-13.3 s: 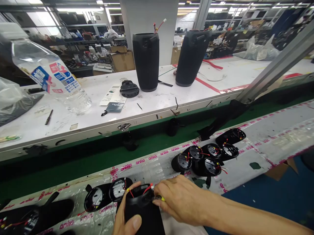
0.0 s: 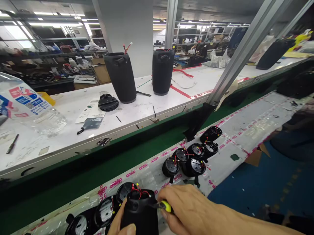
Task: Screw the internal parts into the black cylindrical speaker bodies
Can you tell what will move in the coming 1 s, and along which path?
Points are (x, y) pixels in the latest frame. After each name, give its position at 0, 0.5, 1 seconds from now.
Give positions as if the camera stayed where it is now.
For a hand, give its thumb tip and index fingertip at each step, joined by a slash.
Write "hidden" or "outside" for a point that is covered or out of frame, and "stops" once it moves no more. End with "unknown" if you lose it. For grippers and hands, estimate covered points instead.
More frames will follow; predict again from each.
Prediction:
yellow-handled hand tool: (165, 206) (170, 214) hidden
right hand: (167, 210)/(161, 204) (174, 203)/(174, 205) (176, 198)/(176, 203)

